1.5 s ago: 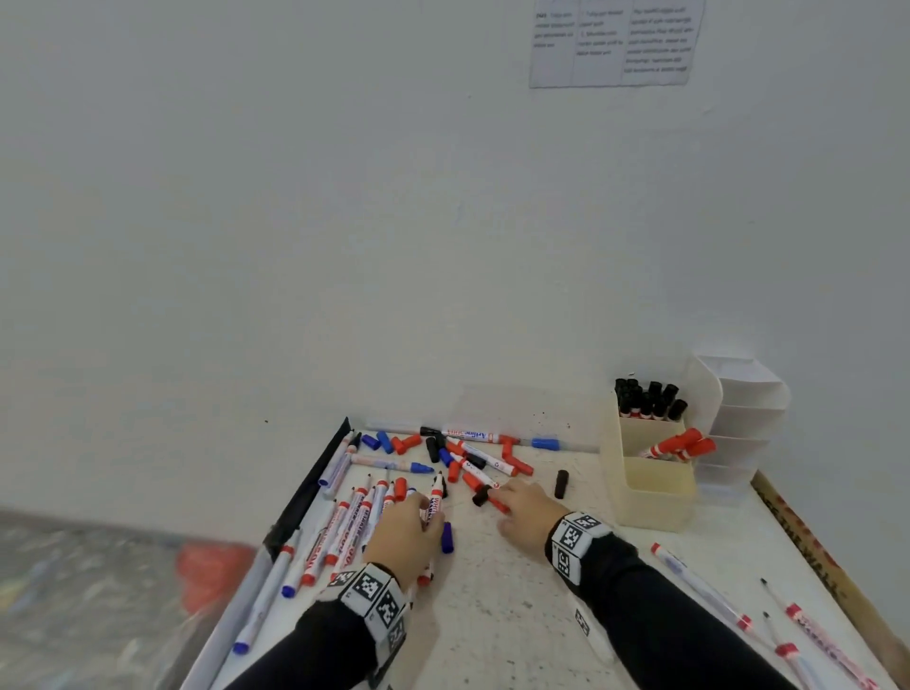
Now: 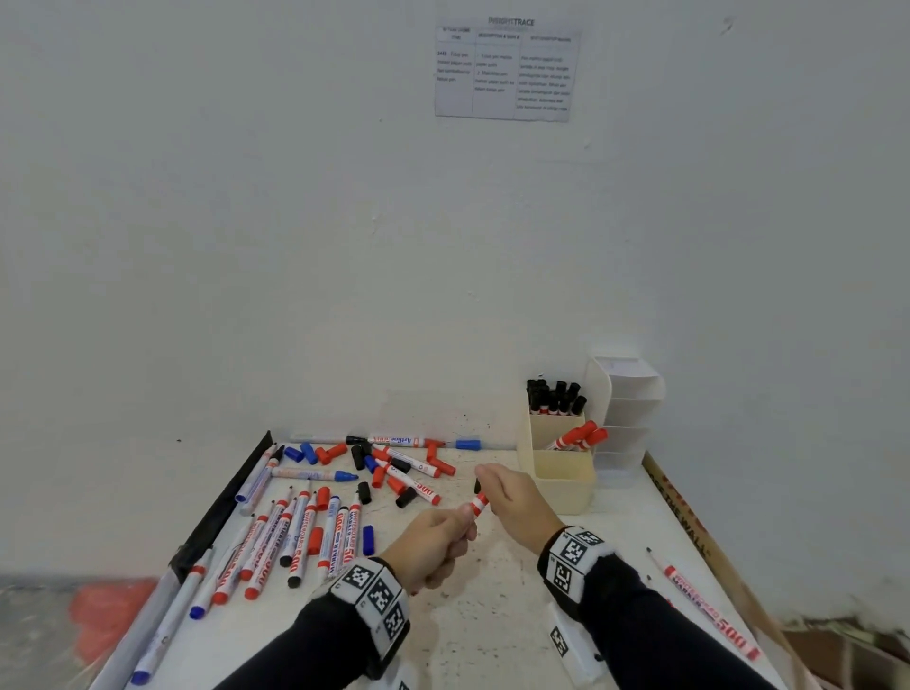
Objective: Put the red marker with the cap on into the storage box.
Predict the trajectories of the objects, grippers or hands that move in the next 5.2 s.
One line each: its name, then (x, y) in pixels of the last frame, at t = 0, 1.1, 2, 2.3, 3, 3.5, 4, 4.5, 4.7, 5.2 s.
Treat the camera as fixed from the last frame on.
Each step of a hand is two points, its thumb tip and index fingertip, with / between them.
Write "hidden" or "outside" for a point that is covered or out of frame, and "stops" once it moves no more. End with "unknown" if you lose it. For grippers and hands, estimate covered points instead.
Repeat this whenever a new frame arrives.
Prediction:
white marker with red band (black ink): (471, 512) (583, 429) (554, 428) (554, 428) (554, 428) hidden hidden hidden hidden hidden
black marker cap: (479, 487) hidden (581, 403) stops
red whiteboard marker: hidden (547, 543) (351, 485) (351, 488) (364, 491) (397, 505) (430, 532) (458, 534) (480, 540) (578, 547)
red marker cap: hidden hidden hidden hidden (425, 443) (443, 502) (462, 506) (484, 519) (503, 519) (588, 520)
red whiteboard marker: (674, 614) (674, 614) (674, 614) (674, 614) (674, 614) (674, 614) (674, 614) (674, 614) (674, 614) (702, 639)
left hand: (472, 501)/(473, 537) (539, 546)/(540, 537) (358, 494)/(347, 489) (359, 495)/(348, 489) (362, 504)/(361, 492) (390, 514)/(389, 502) (419, 536)/(424, 519) (441, 536)/(448, 529) (490, 541)/(479, 565) (579, 556)/(561, 555)
right hand: (475, 468)/(482, 496) (591, 409)/(591, 403) (399, 489)/(386, 482) (394, 486)/(388, 480) (418, 447)/(429, 449) (438, 503)/(435, 502) (460, 512)/(446, 497) (476, 500)/(482, 524) (494, 483)/(512, 526) (581, 491)/(582, 511)

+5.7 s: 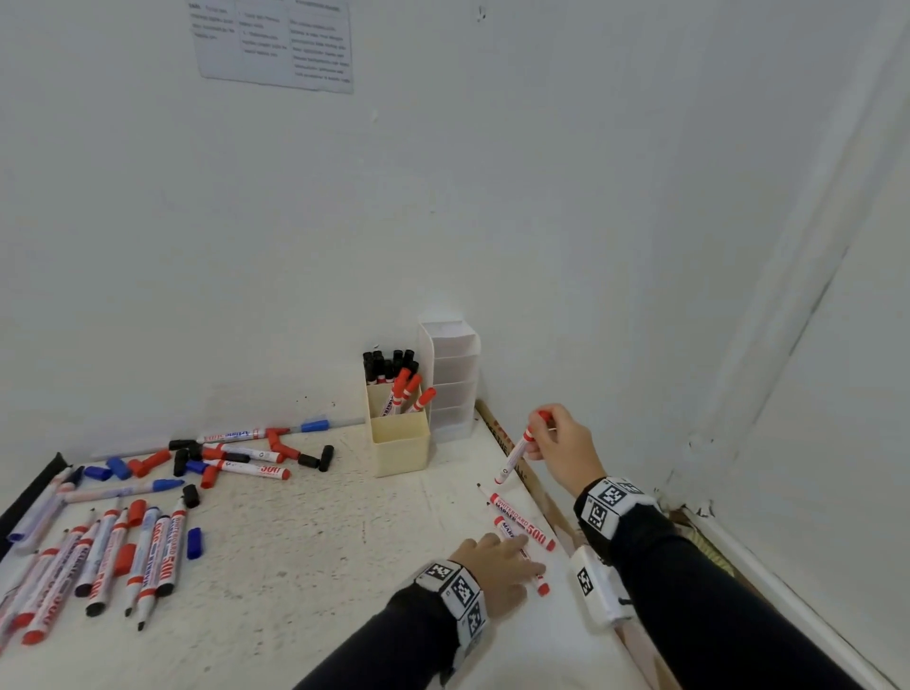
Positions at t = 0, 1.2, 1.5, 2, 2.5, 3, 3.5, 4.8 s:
red whiteboard marker: (516, 454) (390, 398) hidden hidden hidden hidden hidden hidden
red marker cap: (540, 420) (397, 382) hidden hidden hidden hidden hidden hidden
red whiteboard marker: (520, 555) (252, 495) (172, 491) (88, 538) (121, 533) (123, 536) (170, 514) (261, 521)
red marker cap: hidden hidden hidden (207, 468) (202, 472) (197, 476) (198, 475) (272, 508)
left hand: (521, 580)/(540, 557) (251, 498)/(256, 474) (170, 498)/(165, 476) (83, 536)/(89, 512) (122, 528)/(126, 512) (127, 527)/(134, 511) (149, 517)/(164, 501) (263, 479)/(263, 524)
right hand: (532, 416)/(529, 418) (396, 382)/(396, 379) (343, 383)/(337, 379) (210, 491)/(195, 471) (209, 492)/(197, 462) (189, 489)/(183, 468) (200, 478)/(191, 467) (262, 518)/(255, 500)

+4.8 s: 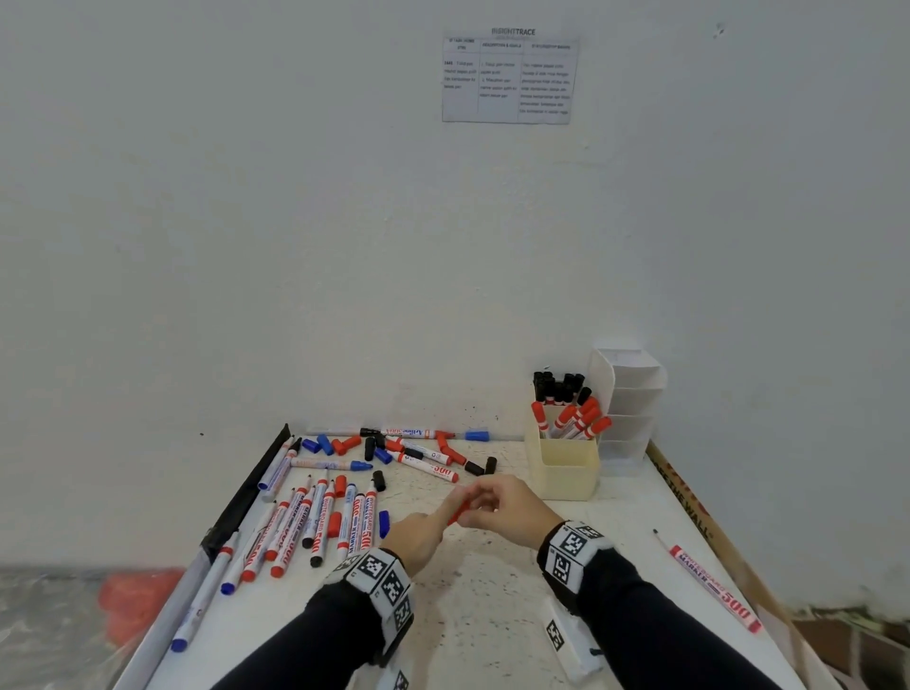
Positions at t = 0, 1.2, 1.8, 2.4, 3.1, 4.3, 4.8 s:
red whiteboard marker: (449, 521) (546, 393) (563, 421) hidden hidden hidden hidden
red marker cap: (461, 511) (527, 372) (569, 401) hidden hidden hidden hidden
red 500 marker: (714, 588) (585, 551) (578, 540) (477, 492) (427, 474) (413, 527) (493, 434)
red marker cap: (340, 487) (340, 487) (340, 487) (351, 477) (365, 465) (403, 524) (475, 419)
left hand: (457, 482)/(445, 523) (536, 380)/(533, 364) (511, 453)/(508, 452) (348, 499)/(351, 477) (377, 465)/(363, 456) (397, 488)/(393, 514) (387, 499)/(381, 496)
right hand: (455, 518)/(452, 501) (559, 514)/(565, 512) (551, 505)/(550, 510) (485, 492)/(479, 497) (433, 476)/(422, 465) (406, 502)/(416, 533) (477, 428)/(476, 428)

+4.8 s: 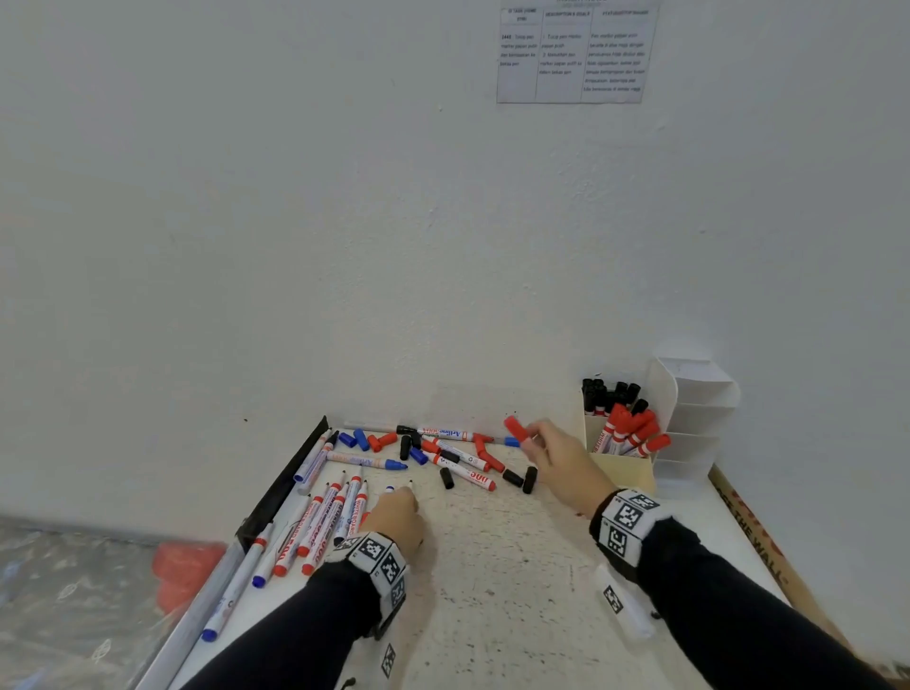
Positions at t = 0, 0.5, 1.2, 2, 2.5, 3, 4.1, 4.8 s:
red 500 marker: (536, 447) (602, 434) (597, 440) hidden hidden hidden hidden hidden
red marker cap: (516, 428) (613, 415) (603, 425) hidden hidden hidden hidden hidden
black 500 marker: (407, 517) (407, 517) (399, 501) (414, 505) (425, 525) (440, 546) (497, 488) (613, 417)
black marker cap: (512, 478) (512, 478) (511, 476) (486, 452) (468, 486) (473, 527) (531, 448) (639, 390)
left hand: (419, 505)/(413, 500) (414, 519)/(399, 508) (406, 493)/(400, 500) (412, 524)/(407, 509) (421, 541)/(419, 522) (427, 541)/(437, 535) (393, 535)/(388, 531) (410, 542)/(422, 524)
right hand: (519, 438)/(517, 438) (609, 421)/(606, 406) (516, 474)/(509, 450) (476, 458)/(469, 441) (468, 488)/(465, 472) (464, 496)/(479, 532) (530, 429)/(526, 436) (636, 386)/(634, 378)

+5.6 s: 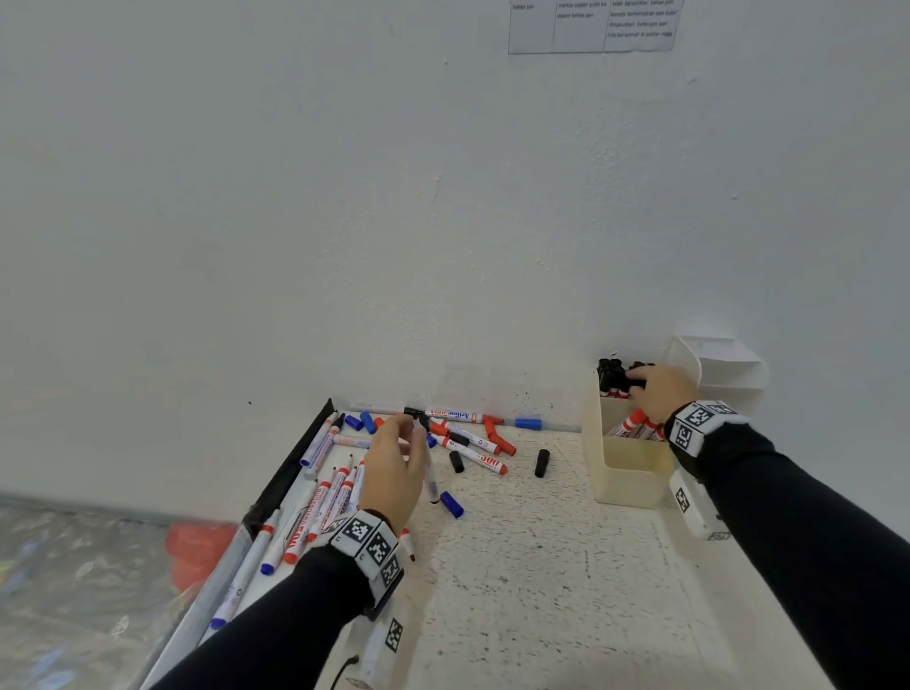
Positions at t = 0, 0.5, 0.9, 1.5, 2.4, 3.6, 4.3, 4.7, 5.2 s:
black whiteboard marker: (427, 467) (381, 448) (369, 483) (376, 493) (422, 510) (651, 390) (640, 371) (646, 377) (639, 383)
black marker cap: (456, 461) (456, 461) (456, 461) (465, 481) (448, 490) (685, 355) (654, 335) (662, 349) (643, 361)
blue whiteboard marker: (407, 539) (407, 539) (407, 539) (407, 539) (407, 539) (423, 519) (423, 459) (434, 463) (439, 475)
left hand: (420, 424)/(415, 418) (380, 429)/(379, 427) (378, 487)/(369, 452) (381, 501)/(380, 468) (437, 507)/(432, 501) (425, 511)/(435, 494) (431, 441)/(419, 426) (438, 439)/(427, 427) (445, 449)/(435, 439)
right hand: (634, 386)/(629, 375) (561, 406)/(548, 404) (443, 480)/(440, 459) (461, 478)/(459, 467) (439, 459)/(449, 498) (680, 353)/(671, 355) (657, 333)/(647, 322) (663, 346)/(656, 342) (643, 371)/(647, 362)

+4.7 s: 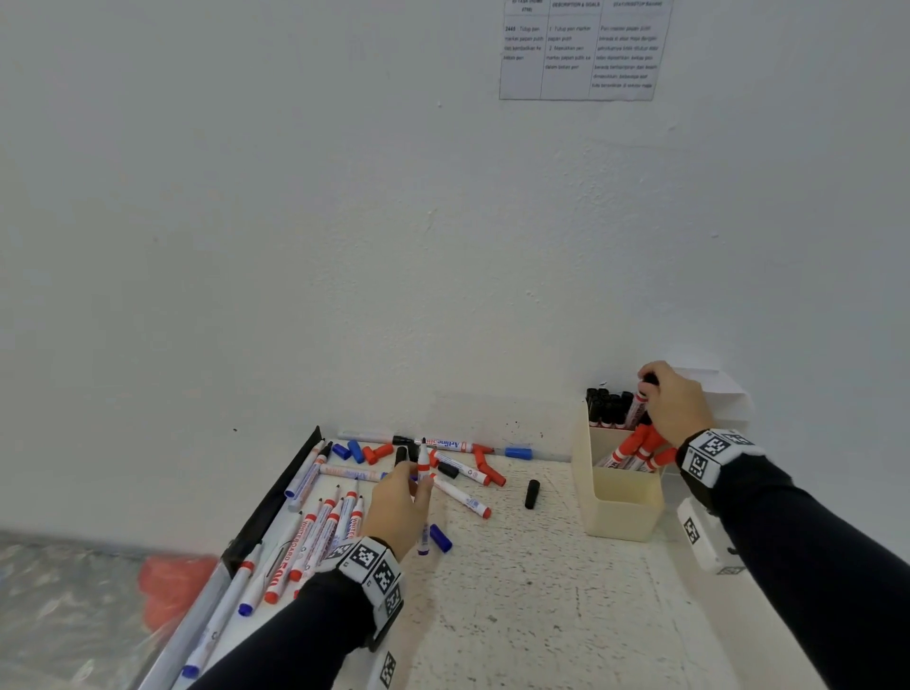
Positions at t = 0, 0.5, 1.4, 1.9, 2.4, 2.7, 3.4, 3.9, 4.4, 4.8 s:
black marker cap: (650, 380) (632, 392) hidden hidden hidden hidden hidden hidden hidden hidden
blue whiteboard marker: (424, 498) (428, 511) (332, 518) (310, 515) (328, 507) (340, 514) (356, 531) (387, 534) (447, 550) (490, 575)
blue marker cap: (412, 471) (412, 471) (412, 471) (421, 476) (430, 482) (429, 489) (413, 490) (448, 501) (505, 506) (531, 548)
left hand: (428, 470)/(417, 457) (435, 480)/(425, 469) (352, 484)/(349, 488) (336, 488)/(332, 488) (354, 498)/(349, 493) (364, 508)/(356, 497) (380, 525)/(374, 513) (410, 530)/(404, 522) (457, 542)/(458, 528) (490, 557)/(496, 544)
right hand: (651, 377)/(644, 373) (632, 401)/(636, 392) (449, 456)/(446, 440) (415, 483)/(411, 465) (436, 487)/(428, 469) (437, 497)/(425, 466) (447, 507)/(409, 484) (443, 503)/(443, 502) (509, 517)/(500, 501) (537, 558)/(532, 544)

